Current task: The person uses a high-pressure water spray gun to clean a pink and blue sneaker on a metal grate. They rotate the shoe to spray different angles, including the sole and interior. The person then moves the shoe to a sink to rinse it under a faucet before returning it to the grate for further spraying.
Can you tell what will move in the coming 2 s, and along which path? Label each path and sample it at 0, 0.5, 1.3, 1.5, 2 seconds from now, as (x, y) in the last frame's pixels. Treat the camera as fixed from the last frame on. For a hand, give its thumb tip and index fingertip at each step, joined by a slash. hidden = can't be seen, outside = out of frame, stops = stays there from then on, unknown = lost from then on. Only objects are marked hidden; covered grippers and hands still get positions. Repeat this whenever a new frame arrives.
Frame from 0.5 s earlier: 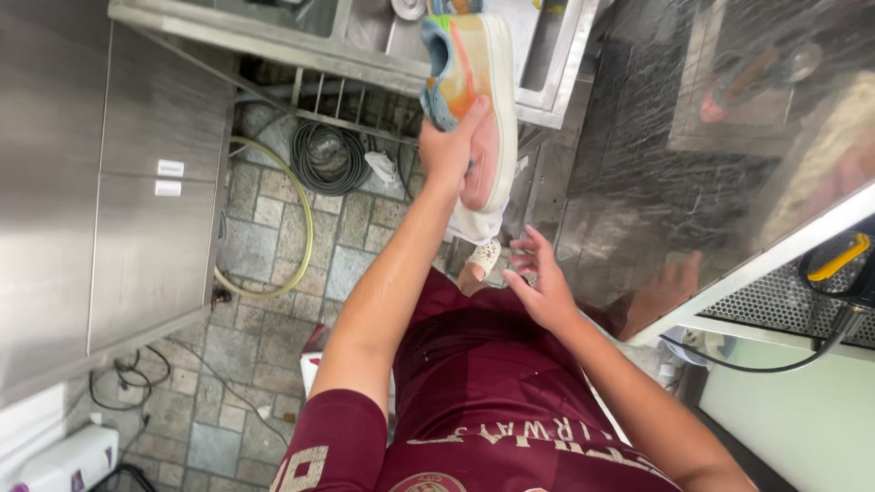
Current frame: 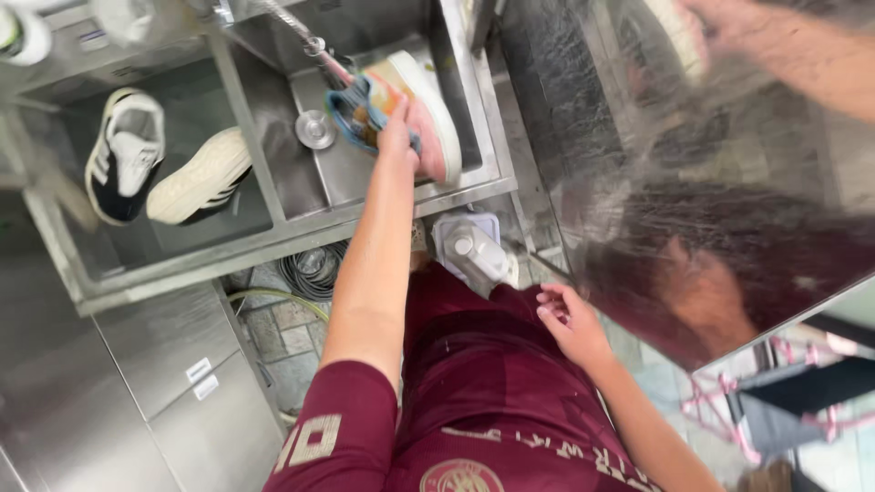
pink and blue sneaker: (407, 118) (395, 99) (399, 97) (409, 98) (396, 98)
left hand: (403, 91)/(405, 88) (407, 77)/(403, 88) (411, 74)/(386, 74) (426, 78)/(386, 71) (353, 131)/(352, 130)
right hand: (542, 313)/(544, 287) (493, 300)/(500, 277) (505, 305)/(513, 285) (505, 301)/(513, 281) (506, 282)/(507, 260)

